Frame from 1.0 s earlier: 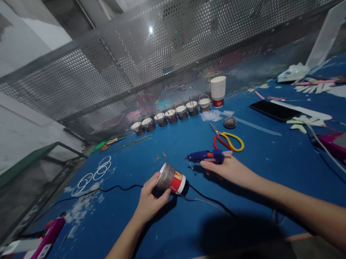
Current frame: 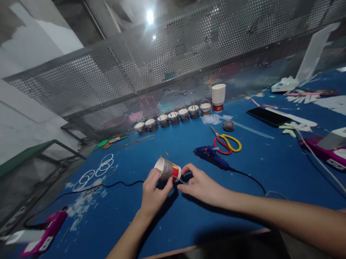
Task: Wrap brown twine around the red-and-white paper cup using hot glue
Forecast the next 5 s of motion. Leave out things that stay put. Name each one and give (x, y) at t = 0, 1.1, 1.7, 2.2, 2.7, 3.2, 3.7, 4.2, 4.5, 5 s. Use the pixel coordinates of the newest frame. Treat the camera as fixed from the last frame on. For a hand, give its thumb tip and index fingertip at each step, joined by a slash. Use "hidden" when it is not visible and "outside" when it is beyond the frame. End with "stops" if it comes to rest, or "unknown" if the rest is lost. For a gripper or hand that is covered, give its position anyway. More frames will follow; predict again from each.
red-and-white paper cup wrapped in twine: (168, 170) (178, 179) (181, 175) (180, 180) (180, 179) (181, 181) (179, 181) (177, 178) (170, 169) (165, 168)
brown twine strand: (182, 182) (182, 176) (185, 175) (184, 177) (184, 177) (185, 178) (184, 179) (183, 179) (177, 196) (173, 191)
left hand: (169, 177)/(167, 182) (171, 180)/(172, 192) (171, 179)/(177, 184) (175, 182)/(176, 185) (177, 183)/(175, 189) (179, 189)/(175, 189) (176, 188)/(173, 187) (175, 184)/(173, 184) (168, 177)/(167, 178) (163, 170)/(163, 175)
right hand: (179, 187)/(181, 177) (185, 176)/(184, 178) (187, 174)/(186, 177) (186, 176)/(184, 179) (185, 176)/(185, 179) (186, 176)/(185, 179) (185, 178)/(186, 180) (184, 180)/(185, 183) (188, 237)/(192, 236) (225, 166)/(231, 168)

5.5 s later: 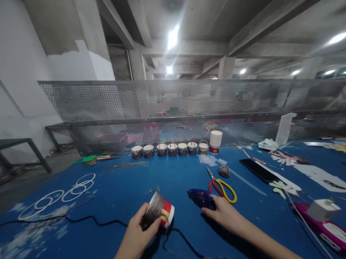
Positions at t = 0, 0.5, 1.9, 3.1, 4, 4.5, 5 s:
red-and-white paper cup wrapped in twine: (160, 210) (161, 214) (164, 208) (164, 211) (164, 213) (164, 214) (165, 216)
blue hot glue gun: (202, 199) (199, 197) (193, 229) (194, 233) (197, 227) (198, 222) (199, 215)
left hand: (161, 217)/(157, 217) (161, 220)/(160, 221) (161, 219)/(162, 221) (160, 222)/(163, 220) (159, 225)/(162, 222) (159, 226)/(163, 222) (158, 228)/(163, 223)
right hand: (205, 209)/(203, 207) (195, 212)/(193, 211) (187, 236)/(194, 244) (191, 241)/(193, 248) (191, 233)/(202, 244) (193, 230)/(203, 242) (194, 225)/(202, 238)

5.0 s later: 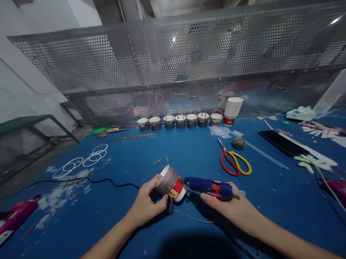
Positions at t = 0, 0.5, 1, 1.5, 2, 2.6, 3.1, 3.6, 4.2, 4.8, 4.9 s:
red-and-white paper cup wrapped in twine: (171, 183) (171, 184) (169, 178) (165, 174) (171, 181) (174, 190) (175, 197) (174, 192) (177, 192) (178, 200) (176, 201)
blue hot glue gun: (209, 188) (209, 189) (203, 170) (208, 175) stops
brown twine strand: (187, 214) (187, 214) (187, 214) (187, 214) (178, 205) (180, 214) (183, 219) (185, 216) (186, 213) (188, 205) (186, 205)
left hand: (165, 194)/(170, 189) (164, 194)/(169, 184) (166, 188)/(165, 184) (164, 182)/(165, 181) (171, 194)/(172, 191) (173, 198)/(171, 200) (171, 198)/(169, 204) (166, 190)/(172, 192) (173, 199)/(175, 200) (177, 206)/(175, 202) (178, 207)/(175, 203)
right hand: (202, 196)/(210, 207) (202, 196)/(208, 208) (199, 175)/(203, 178) (211, 176)/(209, 171) (180, 186)/(183, 193) (182, 191)/(183, 194) (185, 190)/(187, 193) (184, 195)/(185, 197) (189, 195)/(189, 201) (190, 205)/(187, 206) (188, 206)/(187, 209)

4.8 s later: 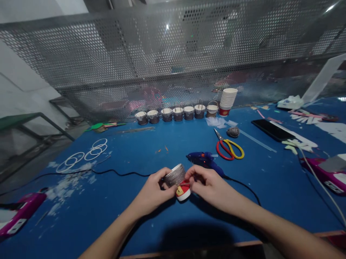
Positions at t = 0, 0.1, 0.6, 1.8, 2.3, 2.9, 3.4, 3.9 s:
red-and-white paper cup wrapped in twine: (178, 181) (177, 182) (179, 183) (178, 181) (178, 180) (177, 179) (171, 169) (171, 173)
brown twine strand: (188, 183) (186, 184) (185, 183) (185, 181) (184, 180) (184, 177) (182, 179) hidden
left hand: (178, 186)/(176, 184) (179, 187)/(176, 184) (181, 188)/(176, 185) (177, 187)/(174, 188) (176, 187)/(175, 187) (172, 185)/(171, 188) (167, 170)/(171, 167) (163, 167)/(172, 166)
right hand: (190, 184)/(187, 185) (188, 185)/(187, 187) (186, 181)/(186, 188) (188, 181)/(188, 186) (187, 181)/(187, 185) (187, 177)/(186, 181) (184, 180)/(180, 173) (183, 177)/(178, 169)

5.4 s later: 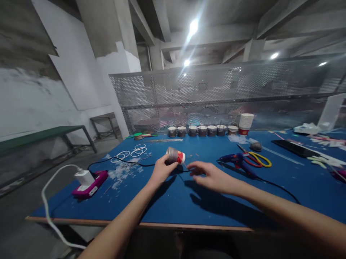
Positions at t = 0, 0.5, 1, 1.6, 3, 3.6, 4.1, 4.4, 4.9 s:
red-and-white paper cup wrapped in twine: (175, 156) (175, 156) (185, 154) (202, 155) (203, 157) stops
blue hot glue gun: (236, 162) (236, 162) (224, 157) (226, 167) (224, 173) (226, 173) (228, 170) stops
left hand: (178, 163)/(178, 159) (177, 163)/(177, 159) (187, 164)/(187, 157) (205, 161)/(204, 159) (205, 163)/(204, 160) (206, 165)/(206, 161) (203, 166)/(205, 162) stops
right hand: (195, 179)/(185, 172) (246, 168)/(246, 166) (224, 161)/(224, 162) (228, 170)/(227, 172) (227, 173)/(227, 177) (229, 174)/(229, 177) stops

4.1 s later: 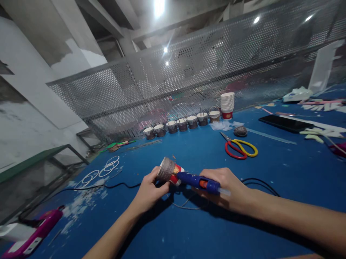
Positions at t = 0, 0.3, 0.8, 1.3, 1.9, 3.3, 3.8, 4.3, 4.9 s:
red-and-white paper cup wrapped in twine: (171, 171) (170, 172) (170, 173) (170, 173) (170, 174) (170, 176) (167, 169) (161, 164) (157, 166)
blue hot glue gun: (199, 183) (199, 183) (199, 183) (200, 180) (201, 174) (203, 172) (204, 161) (210, 160) (210, 160)
brown twine strand: (187, 206) (187, 206) (187, 206) (187, 206) (187, 206) (187, 206) (187, 206) (187, 206) (177, 208)
left hand: (170, 182)/(174, 174) (170, 183)/(174, 175) (171, 184)/(174, 176) (170, 183)/(174, 175) (169, 184)/(174, 178) (168, 187)/(173, 179) (169, 177)/(170, 170) (163, 172)/(164, 167) (161, 177)/(162, 176)
right hand: (198, 190)/(201, 191) (199, 190)/(203, 192) (199, 192)/(203, 193) (198, 189)/(204, 190) (197, 183)/(210, 187) (196, 181)/(205, 186) (197, 168)/(204, 177) (208, 139)/(211, 137) (166, 189)/(171, 178)

